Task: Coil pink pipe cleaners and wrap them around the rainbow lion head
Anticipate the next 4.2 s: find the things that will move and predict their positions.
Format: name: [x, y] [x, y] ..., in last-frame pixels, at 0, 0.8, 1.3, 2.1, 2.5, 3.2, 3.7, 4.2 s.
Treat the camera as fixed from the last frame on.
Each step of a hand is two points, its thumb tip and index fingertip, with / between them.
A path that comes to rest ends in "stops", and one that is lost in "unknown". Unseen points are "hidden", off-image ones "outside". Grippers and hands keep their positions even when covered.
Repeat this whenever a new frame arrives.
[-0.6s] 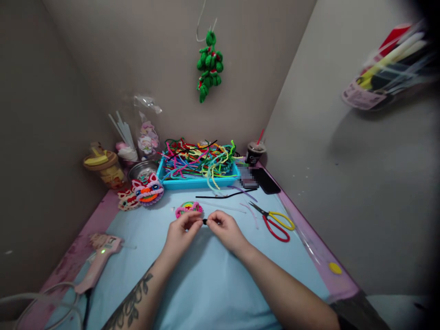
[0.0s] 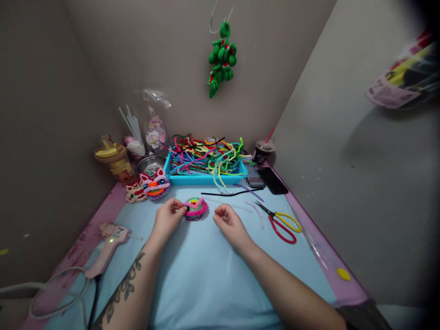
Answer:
small black pipe cleaner coil: [187, 208] [188, 209] [202, 240] [201, 236] stops
blue pipe cleaner: hidden hidden hidden hidden hidden hidden [175, 155] [155, 111]
left hand: [187, 208]/[183, 208] [188, 209]/[186, 212] [199, 238]/[201, 242] [184, 203]/[183, 212] [189, 213]/[192, 212] stops
right hand: [214, 217]/[217, 213] [214, 216]/[217, 213] [216, 214]/[219, 213] [207, 178]/[207, 183] [175, 178]/[169, 177] [189, 157]/[188, 156] [194, 150]/[191, 146] [182, 108]/[178, 102]

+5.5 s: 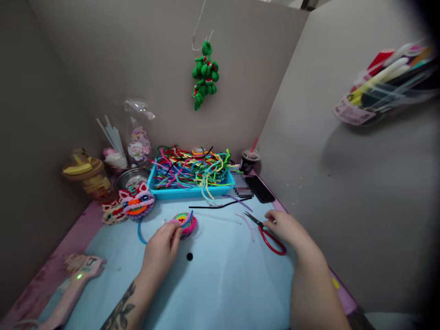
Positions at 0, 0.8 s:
right hand: [266, 222]/[266, 221] [254, 233]/[255, 229]

